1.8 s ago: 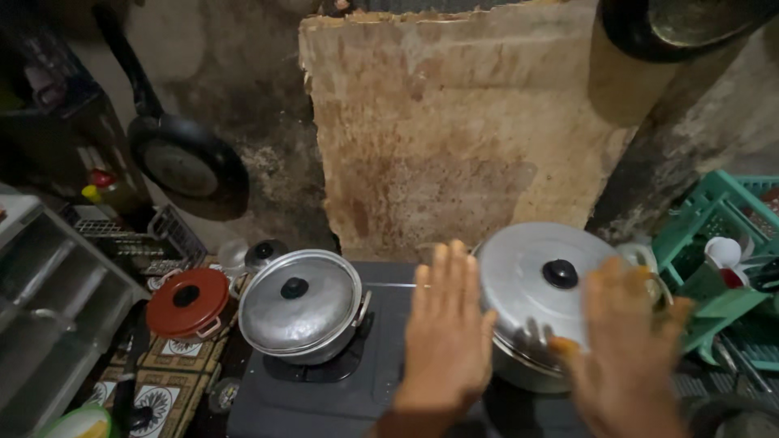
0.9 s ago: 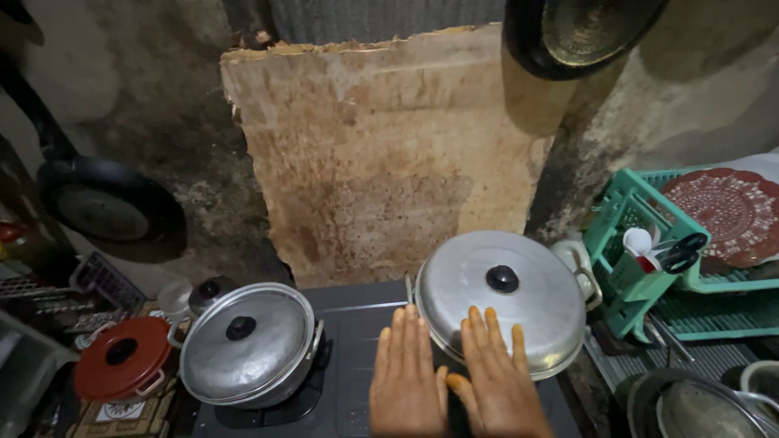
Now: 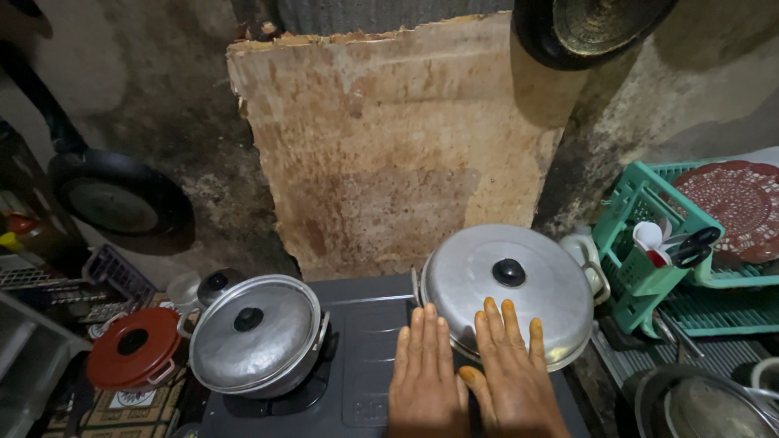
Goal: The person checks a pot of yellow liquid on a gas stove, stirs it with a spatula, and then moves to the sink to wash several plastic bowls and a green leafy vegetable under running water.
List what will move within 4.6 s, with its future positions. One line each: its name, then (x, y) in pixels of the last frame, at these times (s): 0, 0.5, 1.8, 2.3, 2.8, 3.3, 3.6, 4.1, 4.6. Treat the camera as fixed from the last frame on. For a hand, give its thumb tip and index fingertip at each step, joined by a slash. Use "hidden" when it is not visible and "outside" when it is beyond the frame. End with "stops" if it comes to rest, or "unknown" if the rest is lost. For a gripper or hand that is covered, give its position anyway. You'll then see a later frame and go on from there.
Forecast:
large aluminium pot lid with black knob: (509, 287) (509, 287) (509, 287) (512, 288) (520, 269) (509, 251) (484, 289) (423, 344) (412, 348)
left hand: (458, 373)/(435, 319) (456, 372)/(431, 318) (466, 324)/(470, 315) (456, 314)/(450, 289) (437, 313)/(426, 288) (397, 317)/(393, 304) (382, 333)/(377, 319) (395, 333)/(388, 319) (394, 329)/(392, 321)
right hand: (467, 371)/(486, 316) (463, 373)/(479, 318) (506, 309)/(514, 311) (504, 279)/(505, 258) (539, 245)/(542, 229) (544, 235)/(544, 211) (460, 290)/(451, 274) (386, 353)/(387, 350) (371, 362)/(371, 349)

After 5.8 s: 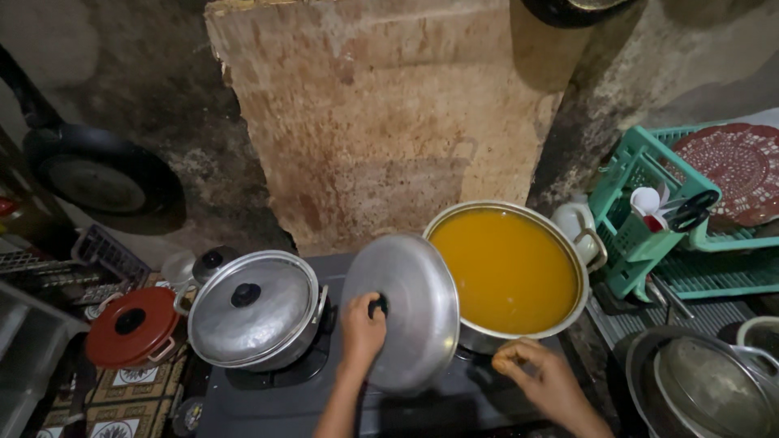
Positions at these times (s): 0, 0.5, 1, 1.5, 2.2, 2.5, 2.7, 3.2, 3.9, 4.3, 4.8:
large aluminium pot lid with black knob: (399, 313) (396, 302) (439, 263) (501, 249) (509, 257) (509, 258) (510, 256) (512, 248) stops
left hand: (378, 308)/(376, 297) (366, 287)/(368, 275) (432, 245)/(436, 235) (517, 231)/(513, 230) (521, 239)/(517, 238) (521, 240)/(517, 238) (521, 240)/(518, 237) (510, 283)/(508, 267) outside/(439, 388) outside/(434, 396) outside/(435, 400)
right hand: (497, 364)/(499, 361) (497, 379)/(497, 373) (518, 331)/(527, 297) (521, 284)/(535, 249) (523, 285)/(533, 255) (523, 282)/(532, 256) (523, 281)/(531, 258) (539, 295)/(537, 280) outside/(535, 426) outside outside

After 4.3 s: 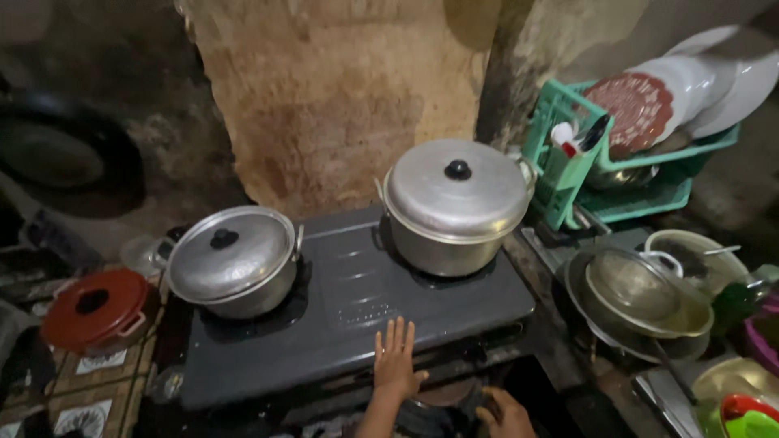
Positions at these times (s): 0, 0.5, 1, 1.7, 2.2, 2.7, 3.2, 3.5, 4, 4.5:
left hand: (427, 374)/(408, 322) (431, 357)/(409, 328) (427, 359)/(406, 330) (429, 356)/(403, 335) (429, 358)/(403, 338) stops
right hand: (477, 407)/(484, 388) (481, 367)/(488, 351) (478, 364)/(486, 357) (480, 362)/(488, 363) (479, 362)/(486, 363) (482, 375)/(475, 363) (485, 374)/(476, 363) (486, 372)/(479, 364) (478, 369)/(480, 364) (476, 370)/(479, 366)

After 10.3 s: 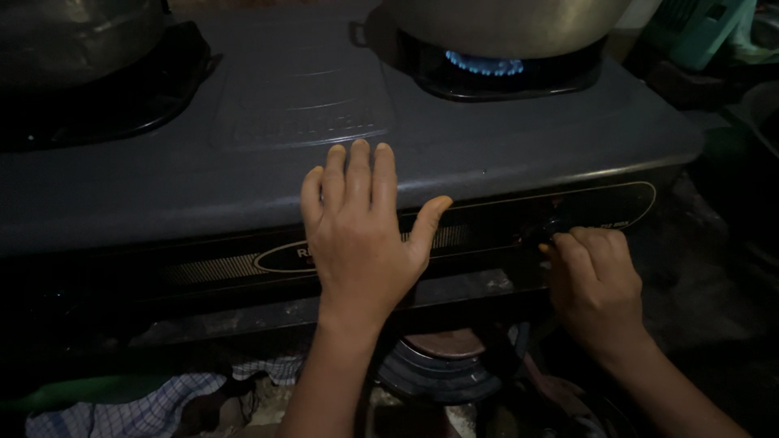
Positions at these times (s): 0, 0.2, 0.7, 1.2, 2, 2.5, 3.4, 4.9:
left hand: (448, 198)/(384, 153) (448, 198)/(384, 153) (448, 198)/(384, 154) (449, 199)/(385, 153) (450, 199)/(385, 152) (451, 197)/(385, 152) (446, 279)/(359, 185) outside
right hand: (551, 242)/(555, 237) (555, 244)/(556, 237) (554, 244)/(555, 237) (552, 241)/(559, 236) (551, 241)/(562, 237) (555, 240)/(563, 235) (636, 334)/(637, 279) unknown

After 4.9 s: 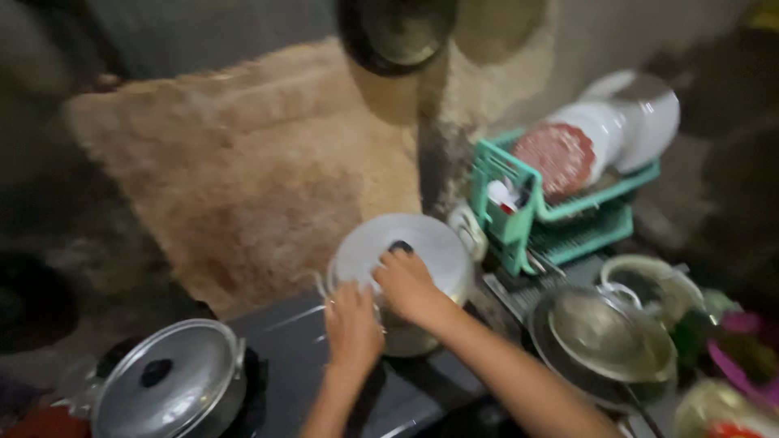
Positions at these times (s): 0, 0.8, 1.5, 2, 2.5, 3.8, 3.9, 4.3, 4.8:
small aluminium pot lid with black knob: (163, 383) (163, 383) (163, 383) (166, 389) (163, 399) hidden hidden hidden hidden
left hand: (366, 318)/(365, 288) (380, 289)/(359, 275) (338, 304)/(325, 299) (163, 370)/(158, 361) (164, 375)/(162, 368) (537, 293)/(541, 250) (554, 299)/(558, 255) (650, 294)/(660, 251) outside
right hand: (380, 287)/(376, 275) (383, 253)/(380, 238) (383, 258)/(378, 233) (356, 334)/(348, 311) (371, 342)/(366, 321) (538, 290)/(561, 254) (554, 297)/(579, 262) (652, 293)/(682, 258) outside

